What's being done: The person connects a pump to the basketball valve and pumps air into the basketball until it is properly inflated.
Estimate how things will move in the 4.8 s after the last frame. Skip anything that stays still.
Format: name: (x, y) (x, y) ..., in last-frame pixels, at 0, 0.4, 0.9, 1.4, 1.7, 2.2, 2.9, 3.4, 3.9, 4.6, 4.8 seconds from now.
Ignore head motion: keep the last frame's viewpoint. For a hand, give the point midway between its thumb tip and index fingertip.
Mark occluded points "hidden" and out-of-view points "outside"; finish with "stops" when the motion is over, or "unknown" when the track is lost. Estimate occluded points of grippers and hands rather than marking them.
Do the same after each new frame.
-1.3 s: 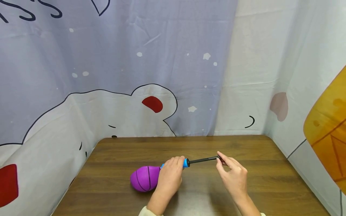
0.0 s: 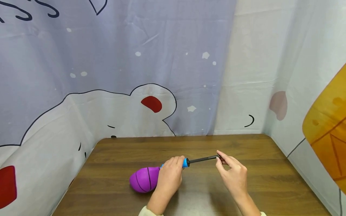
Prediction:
right hand: (215, 154) (198, 158) (205, 158) (213, 155) (197, 161) (210, 157) (196, 161) (209, 156) (204, 157) (211, 157) (214, 156)

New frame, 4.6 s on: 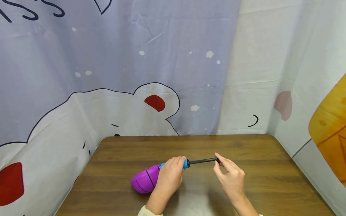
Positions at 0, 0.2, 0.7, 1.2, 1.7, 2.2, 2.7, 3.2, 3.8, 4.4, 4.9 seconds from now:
right hand: (214, 157) (218, 156) (198, 164) (217, 157) (203, 161) (209, 160) (214, 158) (199, 162) (213, 158) (208, 160) (213, 157)

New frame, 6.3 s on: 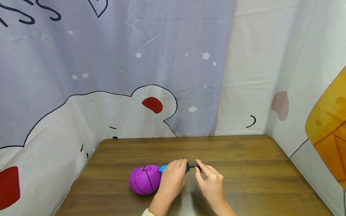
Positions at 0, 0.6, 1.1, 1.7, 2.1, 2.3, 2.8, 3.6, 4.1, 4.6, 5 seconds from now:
right hand: (196, 163) (212, 155) (198, 161) (211, 157) (203, 160) (195, 165) (214, 158) (201, 163) (213, 158) (197, 165) (215, 157)

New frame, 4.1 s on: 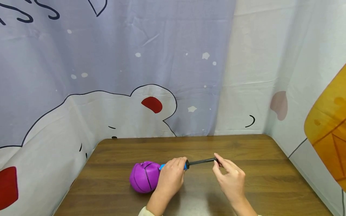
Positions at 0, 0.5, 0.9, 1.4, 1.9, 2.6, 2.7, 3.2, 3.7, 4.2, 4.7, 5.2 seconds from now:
right hand: (213, 157) (197, 164) (215, 157) (195, 164) (210, 159) (194, 164) (194, 165) (211, 157) (206, 159) (196, 163) (214, 157) (194, 164)

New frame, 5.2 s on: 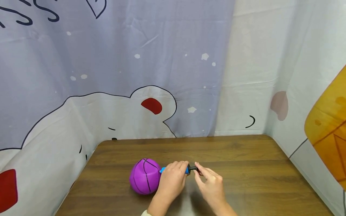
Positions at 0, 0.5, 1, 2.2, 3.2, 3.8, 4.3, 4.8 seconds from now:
left hand: (186, 166) (181, 164) (183, 165) (181, 164) (178, 163) (184, 167) (178, 164) (183, 167)
right hand: (195, 165) (211, 160) (204, 162) (199, 161) (209, 158) (196, 164) (210, 158) (194, 165)

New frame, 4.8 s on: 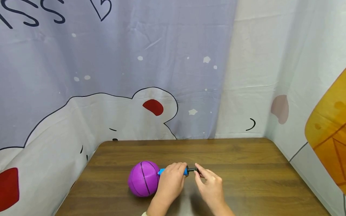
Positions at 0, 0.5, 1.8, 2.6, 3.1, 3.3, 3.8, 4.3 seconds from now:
right hand: (194, 166) (209, 161) (211, 160) (200, 167) (210, 163) (202, 166) (206, 166) (207, 164)

